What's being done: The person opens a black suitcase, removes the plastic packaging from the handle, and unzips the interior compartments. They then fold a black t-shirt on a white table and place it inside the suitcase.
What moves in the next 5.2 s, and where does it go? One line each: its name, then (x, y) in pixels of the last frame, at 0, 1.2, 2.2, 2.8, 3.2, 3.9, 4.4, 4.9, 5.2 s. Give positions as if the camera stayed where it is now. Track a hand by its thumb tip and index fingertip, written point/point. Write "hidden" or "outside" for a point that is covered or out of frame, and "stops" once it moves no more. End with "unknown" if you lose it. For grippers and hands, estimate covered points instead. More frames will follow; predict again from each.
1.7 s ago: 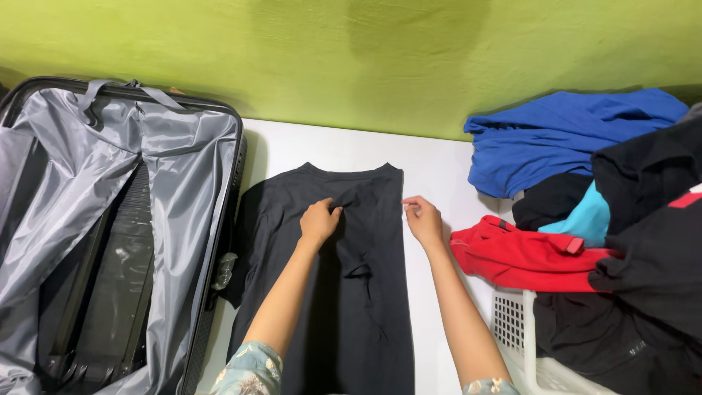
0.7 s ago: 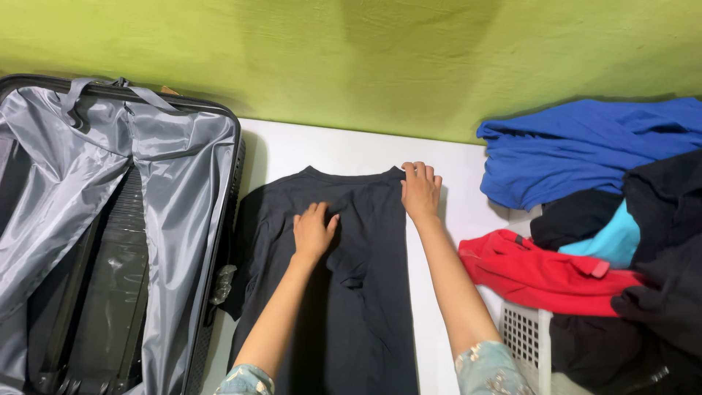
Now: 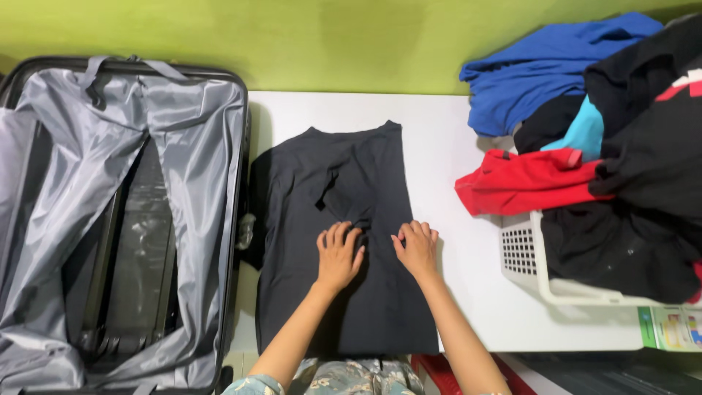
black t-shirt: (342, 250) (347, 269) (343, 266) (338, 273) (340, 287) (338, 295) (350, 268) (352, 268) (356, 262)
left hand: (363, 249)/(358, 229) (392, 339)/(382, 341) (391, 389)/(386, 366) (344, 366)/(340, 369) (278, 358)/(248, 361) (293, 373)/(286, 363) (309, 368)/(306, 369) (323, 368)/(317, 362) (321, 367)/(315, 361)
right hand: (393, 237)/(401, 238) (428, 348)/(439, 350) (413, 375)/(414, 362) (413, 376)/(422, 380) (361, 366)/(361, 345) (310, 368)/(314, 360) (347, 355)/(350, 349) (345, 370)/(342, 356) (354, 368)/(356, 361)

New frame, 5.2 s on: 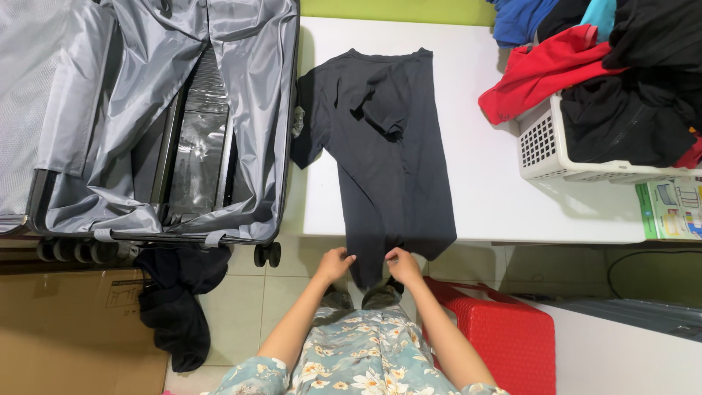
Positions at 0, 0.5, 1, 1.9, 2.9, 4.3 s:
black t-shirt: (388, 165) (387, 169) (380, 167) (409, 157) (406, 159) (412, 157)
left hand: (357, 255)/(351, 253) (344, 213)/(342, 207) (351, 170)/(335, 153) (373, 142)/(370, 129) (387, 107)/(375, 100) (415, 143)/(416, 119)
right hand: (386, 260)/(387, 256) (380, 224)/(385, 218) (376, 164)/(383, 131) (405, 140)/(416, 107) (429, 119)/(431, 107) (454, 142)/(461, 131)

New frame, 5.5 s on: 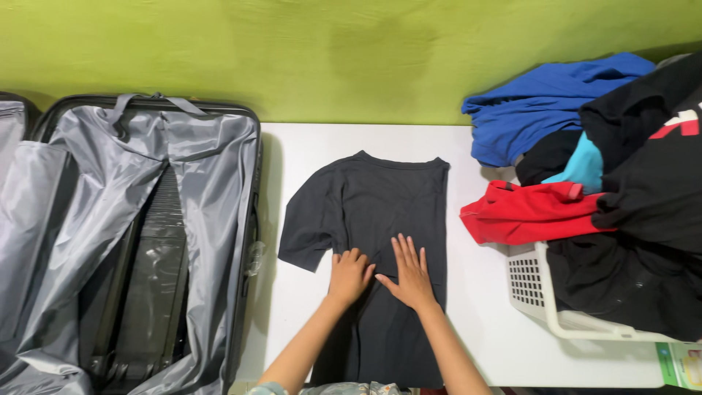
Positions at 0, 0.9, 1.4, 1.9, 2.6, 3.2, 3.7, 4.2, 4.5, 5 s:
black t-shirt: (386, 281) (381, 283) (380, 276) (388, 264) (395, 261) (389, 254) (394, 264) (390, 264) (391, 262) (392, 269)
left hand: (372, 267)/(366, 266) (312, 233)/(311, 211) (347, 203)/(356, 183) (343, 178)/(350, 160) (360, 162)/(360, 152) (359, 161)/(356, 157) (366, 170)/(364, 161) (350, 202)/(345, 201) (350, 238)/(345, 239) (343, 236)/(339, 235)
right hand: (377, 276)/(396, 239) (352, 262)/(368, 229) (382, 206)/(385, 197) (420, 210)/(412, 216) (411, 213)/(429, 202) (411, 209)/(410, 202) (355, 249)/(354, 239) (420, 256)/(407, 228) (417, 257)/(413, 247) (412, 275)/(412, 266)

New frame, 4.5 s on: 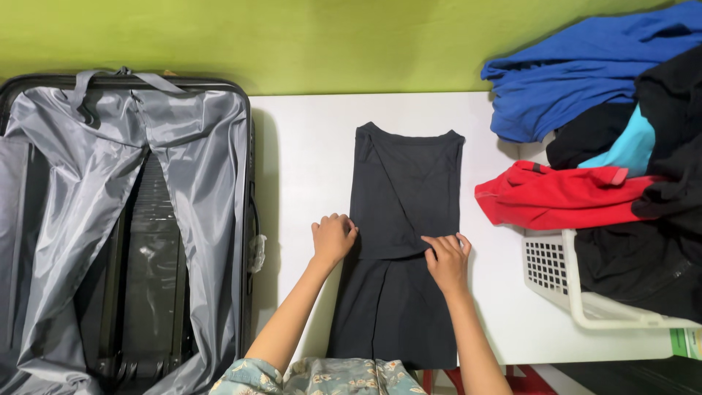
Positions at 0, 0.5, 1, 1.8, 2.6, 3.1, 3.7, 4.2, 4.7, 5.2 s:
black t-shirt: (400, 255) (402, 261) (399, 266) (404, 283) (408, 271) (411, 280) (411, 284) (414, 301) (412, 286) (416, 275)
left hand: (355, 229)/(350, 230) (347, 227)/(343, 226) (350, 282)/(345, 278) (337, 372)/(334, 361) (348, 385)/(344, 364) outside outside/(354, 388) outside (363, 392)/(354, 393) (368, 392)/(362, 390)
right hand: (429, 248)/(425, 237) (423, 267)/(424, 258) (375, 307)/(385, 308) (373, 361)/(385, 364) (385, 385)/(394, 389) outside/(393, 389) (393, 393)/(404, 381) (408, 371)/(414, 372) (405, 376)/(422, 387) (405, 389)/(412, 387)

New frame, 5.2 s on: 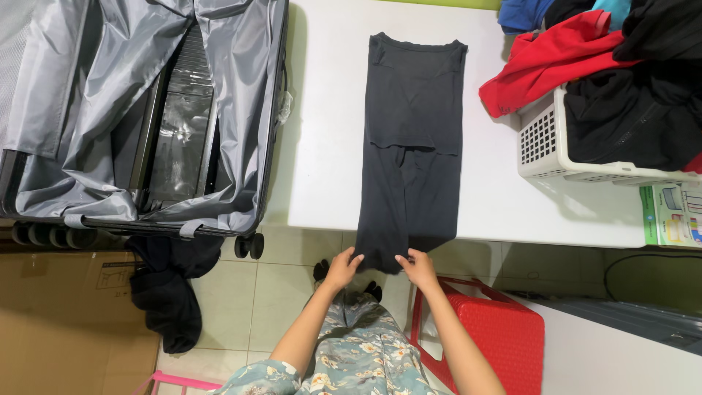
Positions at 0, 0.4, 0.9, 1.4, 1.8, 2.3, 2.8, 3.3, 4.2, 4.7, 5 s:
black t-shirt: (412, 154) (405, 160) (406, 157) (405, 155) (404, 159) (403, 159) (404, 157) (408, 157) (405, 177) (409, 178) (410, 145)
left hand: (363, 255)/(357, 257) (351, 271)/(346, 265) (356, 210)/(353, 213) (365, 150)/(358, 160) (363, 158)/(359, 167) (377, 181)/(376, 152) (380, 215)/(376, 182) (356, 244)/(347, 253) (361, 290)/(364, 290) (360, 267)/(356, 255) (349, 178)/(371, 180)
right hand: (395, 255)/(401, 258) (405, 232)/(409, 231) (393, 182)/(398, 184) (397, 167)/(402, 171) (404, 169)/(409, 173) (389, 176)/(398, 152) (405, 218)/(412, 192) (443, 245)/(451, 259) (433, 303)/(431, 295) (460, 278)/(455, 271) (489, 205)/(472, 193)

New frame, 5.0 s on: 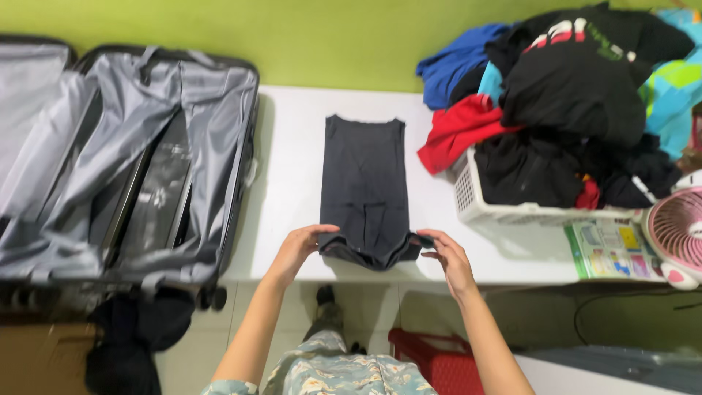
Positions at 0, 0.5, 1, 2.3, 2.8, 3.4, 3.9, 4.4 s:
black t-shirt: (365, 197) (362, 176) (365, 180) (369, 167) (367, 168) (360, 197) (361, 200) (360, 209)
left hand: (315, 228)/(335, 229) (331, 156)/(338, 159) (335, 133)/(336, 141) (337, 201)/(327, 194) (328, 214)/(321, 219) (315, 245)/(308, 239) (355, 216)/(351, 189) (335, 162)/(332, 142)
right hand: (437, 245)/(422, 235) (412, 176)/(411, 167) (401, 147)/(401, 148) (379, 206)/(384, 188) (399, 223)/(390, 209) (389, 257)/(382, 246) (366, 215)/(377, 187) (389, 168)/(396, 148)

